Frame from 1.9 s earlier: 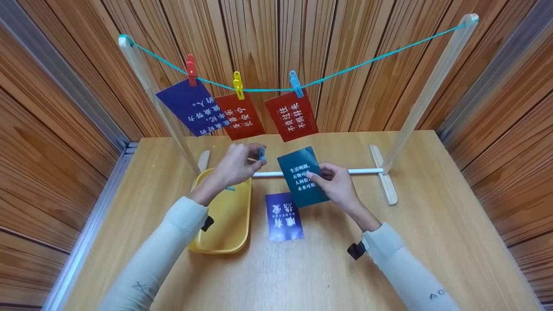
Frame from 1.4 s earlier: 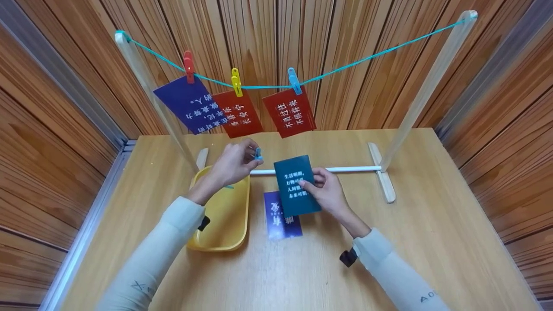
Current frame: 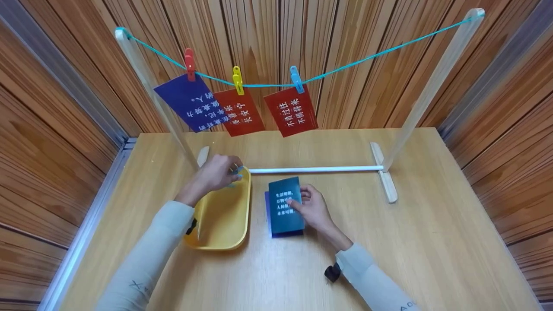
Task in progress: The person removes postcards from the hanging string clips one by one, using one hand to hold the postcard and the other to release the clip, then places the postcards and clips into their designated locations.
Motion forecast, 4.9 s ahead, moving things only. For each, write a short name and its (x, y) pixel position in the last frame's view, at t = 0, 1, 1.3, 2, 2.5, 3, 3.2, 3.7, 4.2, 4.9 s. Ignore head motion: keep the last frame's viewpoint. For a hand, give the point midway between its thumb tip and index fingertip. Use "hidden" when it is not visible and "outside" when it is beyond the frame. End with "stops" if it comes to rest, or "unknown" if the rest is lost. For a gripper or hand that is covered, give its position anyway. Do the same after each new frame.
blue clothespin: (239, 170) (232, 185) (231, 187) (232, 189) (231, 189) (232, 190) (231, 189) (231, 189) (231, 188) hidden
left hand: (246, 173) (235, 187) stops

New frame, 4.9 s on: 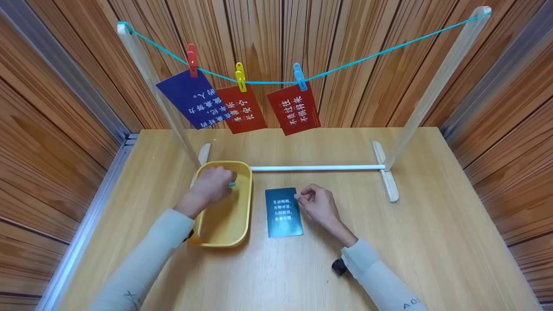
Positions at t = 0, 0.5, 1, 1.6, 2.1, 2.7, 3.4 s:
left hand: (235, 186) (249, 179) (254, 167) (266, 156) (274, 139) (287, 107) (298, 76)
right hand: (302, 197) (304, 191) (307, 178) (309, 164) (314, 152) (319, 135) (316, 115)

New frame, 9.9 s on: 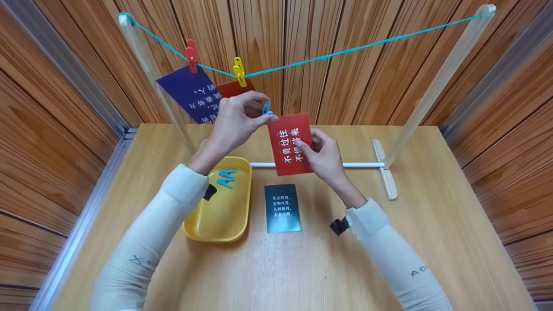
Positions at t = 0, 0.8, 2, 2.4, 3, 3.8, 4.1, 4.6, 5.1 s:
red postcard with two text lines: (290, 144) (283, 165) (282, 188) (281, 197) (283, 207) stops
blue clothespin: (267, 110) (255, 137) (235, 170) (231, 179) (230, 185) (229, 192) stops
left hand: (276, 110) (265, 139) (244, 171) (237, 184) unknown
right hand: (300, 138) (292, 158) (290, 178) (290, 187) (292, 199) (296, 206) stops

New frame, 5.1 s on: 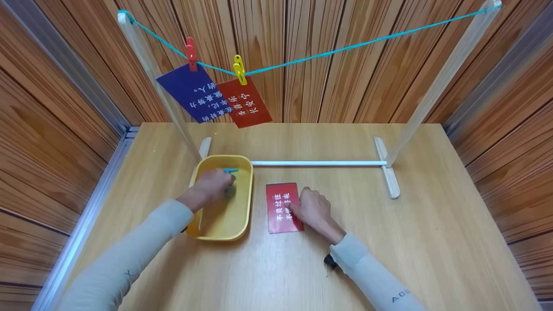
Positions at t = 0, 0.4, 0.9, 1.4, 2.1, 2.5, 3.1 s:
left hand: (230, 188) (231, 186) (231, 188) (235, 188) (238, 162) (241, 136) (239, 94)
right hand: (299, 204) (298, 203) (298, 205) (300, 201) (291, 182) (285, 173) (282, 160)

